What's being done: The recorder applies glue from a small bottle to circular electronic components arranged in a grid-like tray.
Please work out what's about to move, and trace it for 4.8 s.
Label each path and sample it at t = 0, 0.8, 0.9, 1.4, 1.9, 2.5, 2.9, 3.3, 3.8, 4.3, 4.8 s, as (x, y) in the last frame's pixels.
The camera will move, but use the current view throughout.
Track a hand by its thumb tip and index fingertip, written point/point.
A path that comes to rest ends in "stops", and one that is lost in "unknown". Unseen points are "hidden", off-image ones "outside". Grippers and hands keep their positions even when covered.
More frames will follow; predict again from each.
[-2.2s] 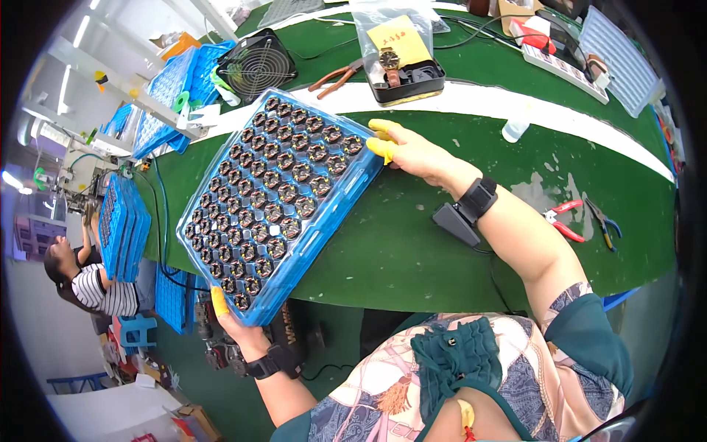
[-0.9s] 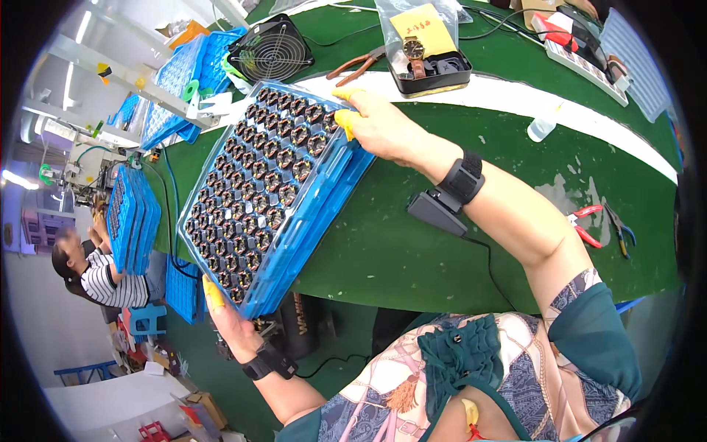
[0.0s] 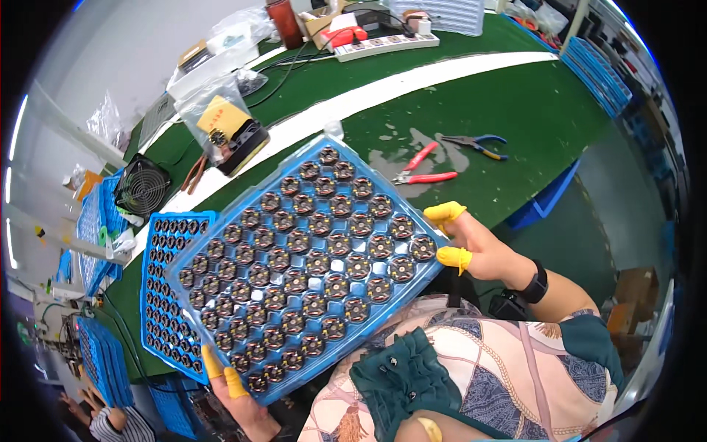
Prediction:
blue component tray with clear plastic rim: (300, 267) (349, 230) (353, 220) (357, 197) (348, 200) (341, 203) (342, 205) (343, 207) (337, 201) (338, 203) (339, 207)
left hand: (225, 366)/(208, 345) (267, 321)/(248, 300) (270, 311)/(251, 289) (286, 288)/(261, 266) (271, 262)/(252, 246) (286, 281)/(279, 259) (289, 279)/(279, 260) (292, 281)/(277, 262) (264, 268)/(248, 249) stops
right hand: (437, 255)/(425, 219) (468, 237)/(463, 211) (471, 232)/(468, 207) (479, 191)/(475, 180) (455, 164)/(453, 150) (457, 151)/(451, 141) (456, 152)/(451, 141) (455, 156)/(450, 143) (458, 168)/(450, 144) (453, 170)/(445, 147) (382, 119)/(381, 92)

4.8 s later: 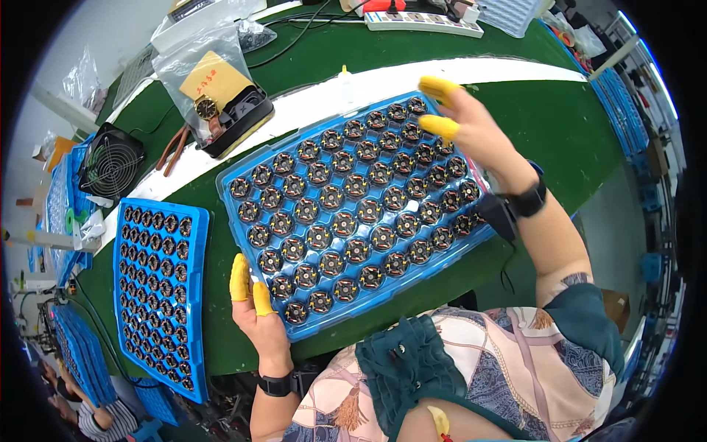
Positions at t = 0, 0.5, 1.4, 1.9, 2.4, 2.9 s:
blue component tray with clear plastic rim: (351, 213) (343, 210) (338, 226) (351, 224) (326, 233) (312, 238)
small glue bottle with yellow nozzle: (347, 91) (346, 93) (408, 106) (450, 204) (404, 231) (322, 260)
left hand: (258, 282)/(242, 259) (263, 279)/(242, 257) (265, 278)/(241, 255) (255, 275)/(242, 252) (253, 270)/(240, 249) (241, 270)/(239, 252)
right hand: (424, 120)/(423, 84) (352, 108)/(354, 77) (414, 106)/(400, 85) (480, 209)/(441, 181) (444, 202)/(392, 192) (332, 229)/(309, 233)

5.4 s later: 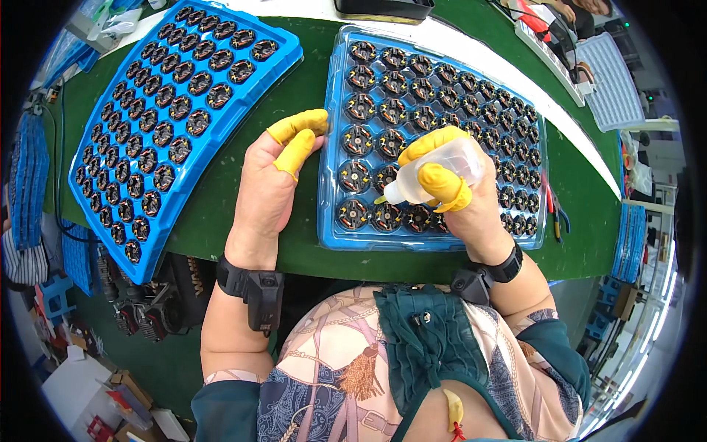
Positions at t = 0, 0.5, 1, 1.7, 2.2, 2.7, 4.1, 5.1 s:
small glue bottle with yellow nozzle: (434, 172) (444, 158) (440, 136) (444, 127) (444, 116) (466, 118) (471, 155) (467, 184)
right hand: (420, 173)/(417, 152) (432, 154)/(429, 139) (427, 131)/(425, 117) (435, 122)/(429, 111) (436, 109)/(432, 100) (462, 108)/(460, 99) (460, 151)/(456, 136) (450, 182)/(453, 166)

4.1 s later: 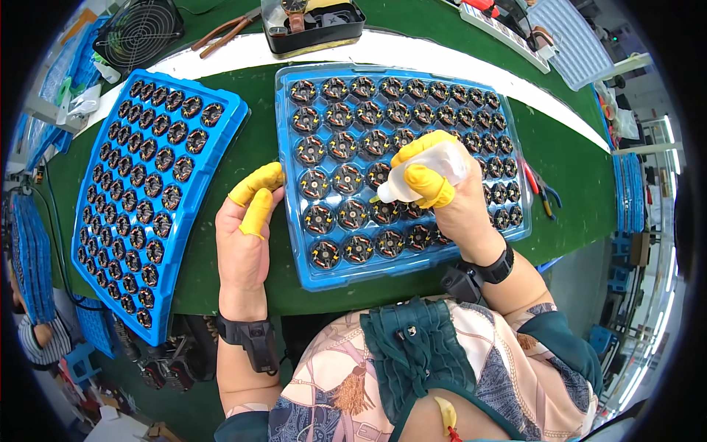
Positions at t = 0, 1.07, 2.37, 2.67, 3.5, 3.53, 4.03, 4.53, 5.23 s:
small glue bottle with yellow nozzle: (424, 172) (426, 202) (477, 205) (462, 205) (460, 209) (460, 208) (466, 184) (460, 181) (452, 141)
right hand: (409, 174)/(407, 156) (408, 206)/(409, 188) (490, 190)/(469, 185) (474, 194)/(460, 185) (452, 206)/(450, 192) (452, 206)/(450, 192) (460, 180)/(457, 165) (449, 179)/(448, 164) (439, 135)/(438, 127)

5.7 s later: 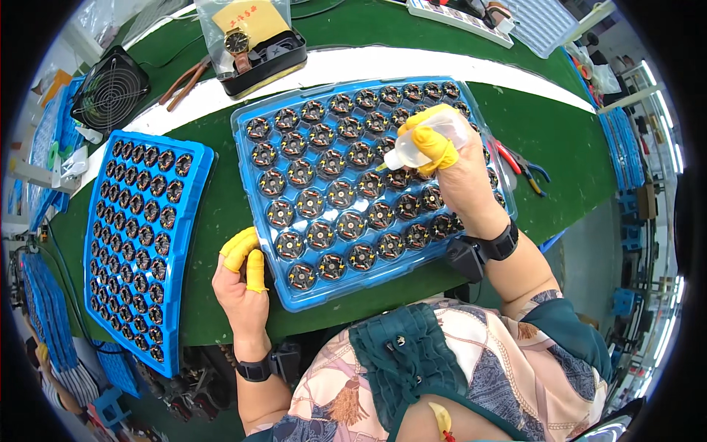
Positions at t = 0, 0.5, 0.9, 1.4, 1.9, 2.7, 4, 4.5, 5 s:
small glue bottle with yellow nozzle: (428, 139) (434, 144) (444, 148) (445, 175) (455, 179) (457, 203) (474, 180) (474, 165) (462, 150)
right hand: (414, 135)/(414, 127) (420, 139)/(422, 130) (434, 139)/(434, 132) (434, 171)/(431, 162) (443, 176)/(443, 164) (442, 203)/(443, 191) (466, 178)/(465, 165) (463, 164)/(465, 150) (452, 149)/(454, 136)

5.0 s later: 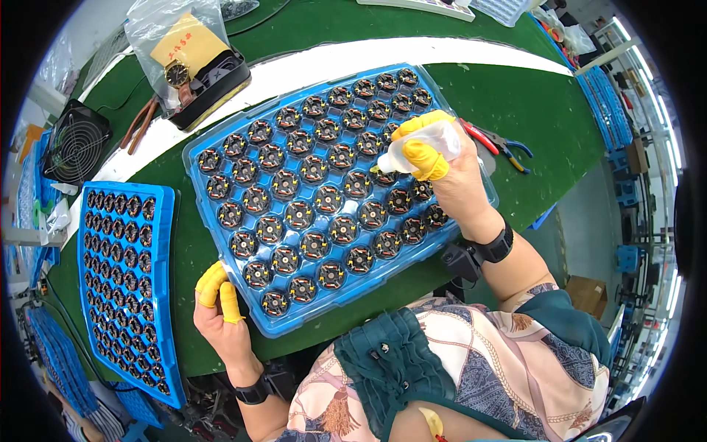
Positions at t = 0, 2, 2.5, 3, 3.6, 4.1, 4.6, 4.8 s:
small glue bottle with yellow nozzle: (420, 147) (454, 138) (487, 133) (486, 137) (488, 139) stops
left hand: (229, 283)/(226, 270) (226, 284)/(224, 271) (195, 292)/(191, 273) (367, 214)/(361, 161) (381, 213)/(370, 161) (369, 180)/(378, 152) (373, 191)/(378, 170) (372, 192)/(381, 175)
right hand: (408, 148)/(409, 132) (449, 130)/(445, 123) (509, 122)/(484, 114) (510, 131)/(491, 118) (512, 136)/(488, 119) stops

